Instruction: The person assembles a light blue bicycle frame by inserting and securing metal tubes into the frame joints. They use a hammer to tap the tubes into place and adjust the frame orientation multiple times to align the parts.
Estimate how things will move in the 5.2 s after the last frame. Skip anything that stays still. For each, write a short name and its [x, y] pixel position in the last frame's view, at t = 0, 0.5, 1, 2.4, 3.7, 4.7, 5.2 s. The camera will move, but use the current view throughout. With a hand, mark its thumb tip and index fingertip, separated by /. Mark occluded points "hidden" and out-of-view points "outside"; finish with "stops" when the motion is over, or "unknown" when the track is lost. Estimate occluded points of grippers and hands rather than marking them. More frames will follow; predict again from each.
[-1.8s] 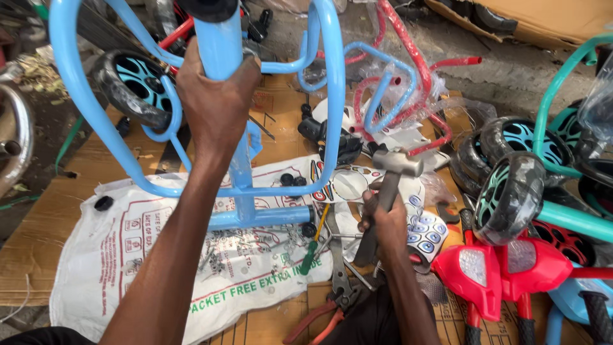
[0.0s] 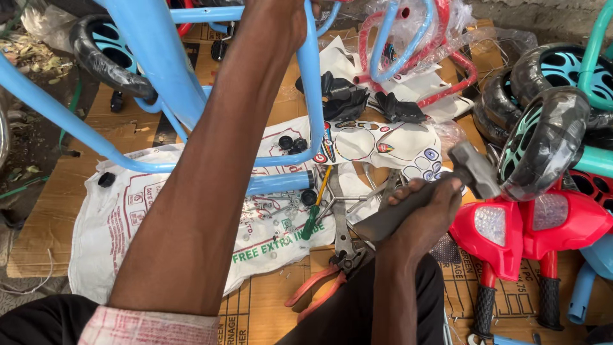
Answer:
light blue tricycle frame: hidden hidden [148, 95] [167, 96] [118, 119] [160, 108] [151, 116]
hammer with dark handle: [431, 196] [356, 191] [327, 198] [327, 216] [281, 226] stops
right hand: [452, 184]/[432, 181] [367, 172]/[359, 175] [329, 180]/[326, 183] [339, 200]/[351, 200] outside [272, 104]/[270, 110] [304, 20]/[293, 60]

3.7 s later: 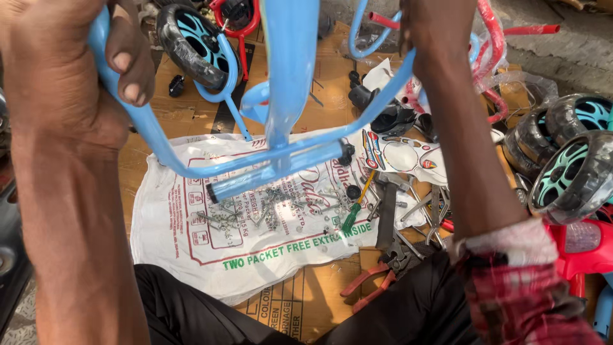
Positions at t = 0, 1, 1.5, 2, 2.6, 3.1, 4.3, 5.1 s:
light blue tricycle frame: [285, 105] [364, 101] [361, 107] [286, 110] [298, 117] [304, 102] [326, 100] [307, 100]
hammer with dark handle: [388, 206] [388, 206] [388, 206] [388, 206] [388, 206] [405, 202] [414, 159] [419, 162]
left hand: outside/[116, 33] [433, 90]/[419, 77] [406, 31]/[371, 23] [354, 3]/[342, 21] [399, 48]/[387, 41] [441, 4]/[432, 17] [437, 16]/[422, 30] [420, 13]/[402, 30]
right hand: outside/[406, 9] [430, 112]/[405, 116] [486, 51]/[451, 79] [375, 6]/[361, 32] [388, 60]/[372, 73] [399, 130]/[411, 118] [404, 159]/[405, 150] [418, 161]/[424, 155]

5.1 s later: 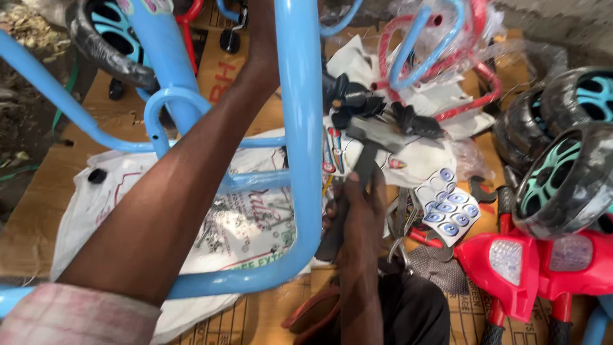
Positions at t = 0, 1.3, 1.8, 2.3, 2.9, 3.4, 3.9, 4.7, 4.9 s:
light blue tricycle frame: [187, 115] [155, 122] [149, 129] [137, 126] [54, 151] outside [3, 136] [47, 148] [121, 141]
hammer with dark handle: [356, 177] [304, 179] [284, 184] [335, 221] [313, 228] stops
left hand: outside/[307, 8] outside/[259, 23] outside/[264, 24] outside/[285, 10] [241, 20]/outside outside outside outside outside
right hand: [354, 176]/[370, 164] [296, 179]/[304, 161] [307, 162]/[315, 156] [326, 212]/[328, 202] [134, 87]/[181, 2] [9, 29]/outside [105, 19]/[177, 68] [273, 2]/outside [314, 46]/[296, 31]

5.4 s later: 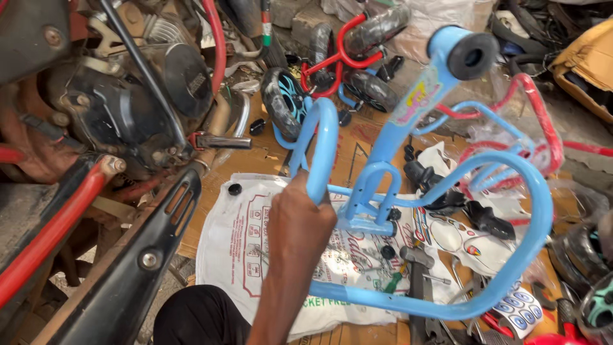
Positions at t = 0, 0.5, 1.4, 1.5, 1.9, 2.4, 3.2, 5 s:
light blue tricycle frame: [375, 177] [353, 166] [353, 160] [353, 161] [347, 170] [351, 170] [370, 178] [380, 175]
left hand: [320, 197]/[318, 193] [330, 211]/[319, 199] [350, 209]/[338, 196] [355, 214]/[342, 200] [341, 210]/[330, 195] [352, 215]/[340, 202] [325, 182]/[322, 182] [316, 119]/[311, 112]
right hand: [382, 33]/[382, 51] [241, 97]/[272, 125] [290, 71]/[311, 100] [284, 86]/[306, 109] [275, 108]/[294, 127] [284, 96]/[300, 114] [469, 124]/[468, 123] unknown

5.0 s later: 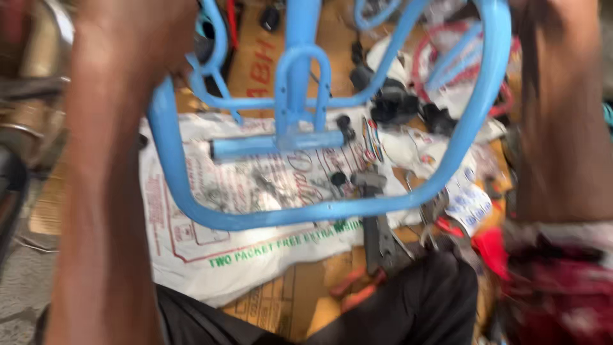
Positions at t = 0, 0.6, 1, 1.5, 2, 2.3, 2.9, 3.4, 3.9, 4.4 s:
light blue tricycle frame: [298, 86] [296, 86] [295, 89] [301, 110] [308, 124] [321, 109] [298, 118] [285, 143] stops
hammer with dark handle: [370, 209] [370, 209] [370, 209] [370, 209] [370, 209] [370, 209] [370, 209] [370, 209] [378, 212] [405, 199]
left hand: [164, 5]/outside outside [165, 1]/outside [160, 6]/[150, 0] [206, 170]/[193, 160] [189, 66]/[187, 80] outside [177, 60]/[202, 73] [291, 254]/[285, 219] [290, 235]/[287, 212]

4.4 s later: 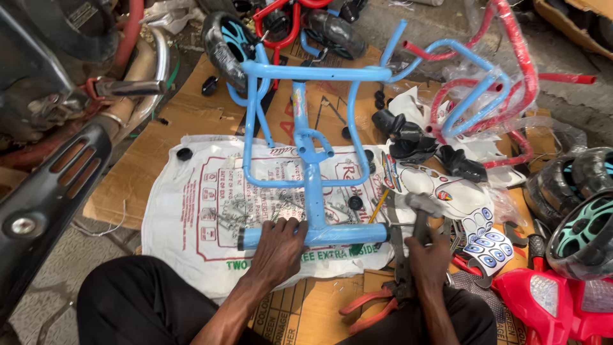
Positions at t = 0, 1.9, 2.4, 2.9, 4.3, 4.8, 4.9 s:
light blue tricycle frame: [309, 158] hidden [289, 208] [301, 177] [300, 166] stops
hammer with dark handle: [420, 230] [422, 256] [422, 256] [422, 256] hidden hidden hidden
black seat in clear plastic bag: hidden outside hidden hidden [354, 283] [371, 287] [379, 285]
right hand: [408, 239]/[423, 229] outside unknown

